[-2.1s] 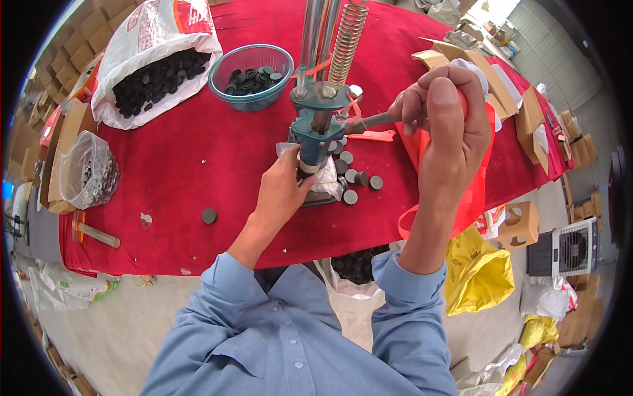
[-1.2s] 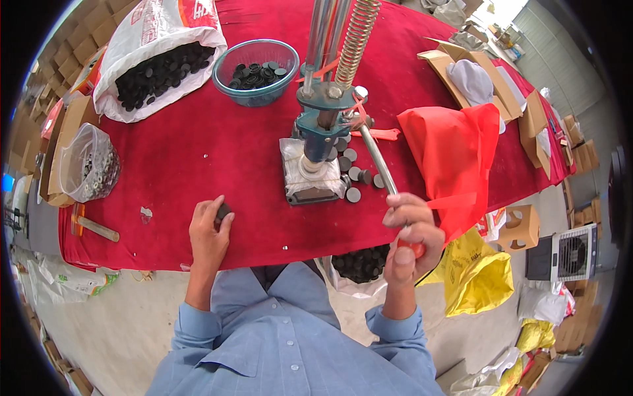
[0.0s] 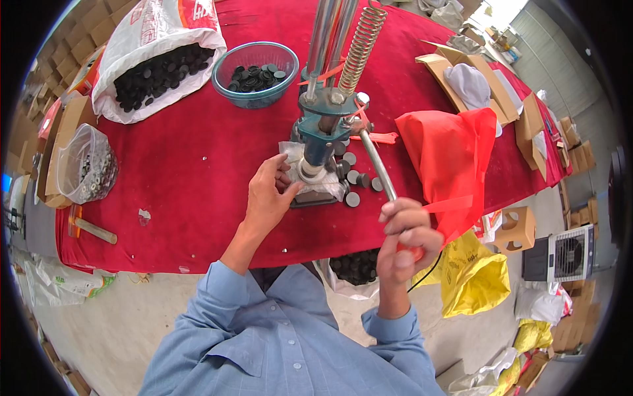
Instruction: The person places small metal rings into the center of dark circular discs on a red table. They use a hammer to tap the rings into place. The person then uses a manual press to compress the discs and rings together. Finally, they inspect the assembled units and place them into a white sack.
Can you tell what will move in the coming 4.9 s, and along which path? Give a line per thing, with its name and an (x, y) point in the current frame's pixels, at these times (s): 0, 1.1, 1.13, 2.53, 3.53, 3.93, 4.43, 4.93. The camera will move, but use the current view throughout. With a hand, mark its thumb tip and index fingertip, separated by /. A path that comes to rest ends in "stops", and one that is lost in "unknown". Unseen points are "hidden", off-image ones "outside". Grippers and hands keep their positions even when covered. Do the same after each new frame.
press lever with red knob: (384, 178) (386, 181) (386, 176) (385, 98) stops
dark assembled disc: hidden hidden hidden (246, 221) (239, 237) (249, 235) (256, 243) (257, 236)
left hand: (301, 186)/(286, 155) (313, 175)/(304, 144) (312, 175)/(302, 144) (265, 248)/(254, 221) (257, 256)/(245, 243) (261, 253)/(251, 238) (275, 266)/(277, 247) (252, 240)/(264, 226)
right hand: (403, 250)/(406, 233) (401, 249)/(405, 231) (404, 246)/(408, 227) (267, 244)/(268, 218) (258, 256)/(265, 233) (265, 257)/(276, 233) (269, 257)/(271, 222) (304, 221)/(308, 200)

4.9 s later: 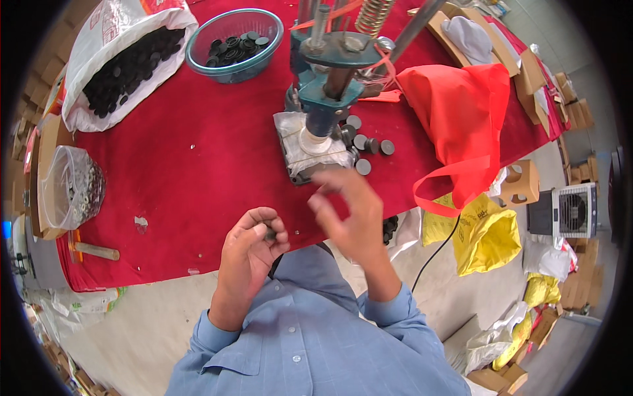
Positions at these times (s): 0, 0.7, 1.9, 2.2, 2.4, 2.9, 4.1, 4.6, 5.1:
dark assembled disc: (268, 234) (280, 240) (315, 234) (314, 241) (320, 251) (306, 242) hidden hidden hidden
dark assembled disc: hidden (354, 144) (348, 215) (350, 222) (353, 231) (338, 232) (302, 230) (300, 228) (298, 222)
dark assembled disc: hidden hidden hidden hidden hidden hidden (362, 143) (368, 143) (329, 202)
left hand: (260, 230)/(272, 212) (283, 225)/(288, 216) (335, 225)/(340, 201) (338, 231)/(341, 212) (340, 234)/(346, 220) (327, 234)/(328, 220) (288, 198)/(303, 214) (291, 197)/(300, 214) (330, 217)/(321, 200)
right hand: (315, 201)/(318, 177) (351, 149)/(356, 137) (349, 220)/(357, 201) (353, 233)/(362, 215) (356, 236)/(364, 220) (336, 241)/(351, 218) (369, 157)/(378, 137) (364, 155)/(372, 133) (328, 218)/(330, 187)

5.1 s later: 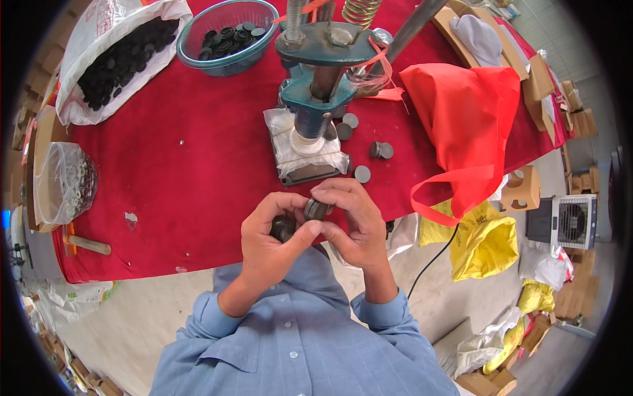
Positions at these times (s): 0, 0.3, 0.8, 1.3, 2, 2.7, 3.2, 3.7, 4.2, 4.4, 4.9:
dark assembled disc: (283, 229) (277, 236) (275, 237) (272, 246) (264, 238) (291, 242) hidden hidden hidden hidden hidden
dark assembled disc: (316, 208) (312, 224) (311, 220) (312, 227) (302, 222) (299, 218) (286, 225) (294, 220) (299, 219) (318, 203) hidden
bunch of assembled dark discs: (354, 141) (354, 141) (354, 141) (354, 141) (354, 141) (354, 141) (333, 125) (345, 148) (350, 152) (353, 153) (364, 160)
left hand: (317, 225)/(308, 206) (307, 228)/(305, 208) (306, 227)/(303, 201) (297, 232)/(301, 219) (289, 228)/(289, 212) (291, 234)/(307, 209) (285, 204)/(295, 202) (303, 205)/(307, 203) (312, 208)/(315, 205) (330, 200)/(332, 187) (361, 189)/(363, 167)
right hand: (316, 225)/(318, 193) (317, 236)/(329, 198) (313, 232)/(316, 215) (312, 233)/(314, 217) (302, 234)/(312, 209) (301, 227)/(299, 209) (325, 129)/(328, 107) (306, 100)/(314, 81) (312, 117)/(319, 110) (344, 146)/(350, 136) (355, 131)/(349, 124)

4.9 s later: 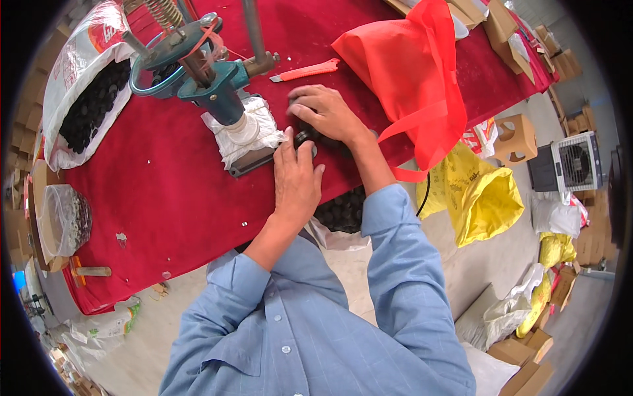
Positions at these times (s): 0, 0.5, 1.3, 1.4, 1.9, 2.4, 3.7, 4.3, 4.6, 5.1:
bunch of assembled dark discs: (313, 137) (356, 155) (382, 164) (382, 163) hidden hidden hidden hidden hidden hidden
bunch of loose dark discs: hidden hidden hidden hidden hidden hidden (97, 117) (110, 133) (122, 157) (128, 177)
left hand: (316, 166)/(310, 143) (342, 159)/(348, 131) (376, 184)/(381, 140) (376, 184)/(381, 141) (358, 185)/(368, 154) (249, 212)/(256, 198) (100, 116)/(95, 113) (114, 131)/(115, 124) (128, 152)/(125, 142) (104, 157)/(99, 153)
right hand: (296, 111)/(292, 107) (363, 143)/(359, 136) (383, 132)/(383, 149) (383, 130)/(381, 148) (381, 130)/(378, 145) (371, 142)/(380, 139) (105, 110)/(106, 95) (121, 129)/(119, 120) (136, 151)/(130, 139) (133, 118)/(130, 106)

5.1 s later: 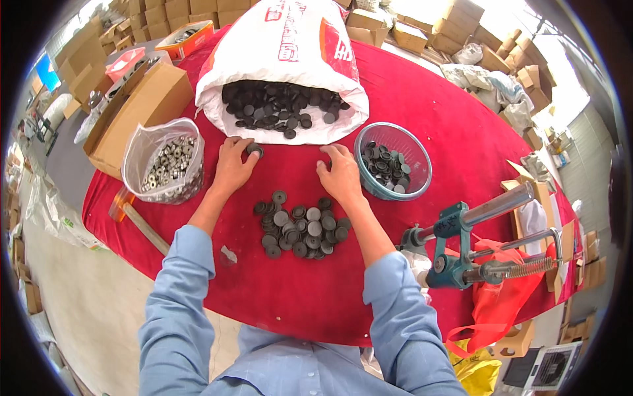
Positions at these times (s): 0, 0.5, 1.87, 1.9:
few loose dark discs: (252, 149) (271, 159) hidden hidden
left hand: (256, 156)/(252, 145) (270, 166)/(269, 148) (263, 226)/(261, 194) (262, 227)/(258, 194)
right hand: (318, 164)/(322, 149) (276, 143)/(277, 131) (259, 237)/(268, 202) (259, 231)/(269, 196)

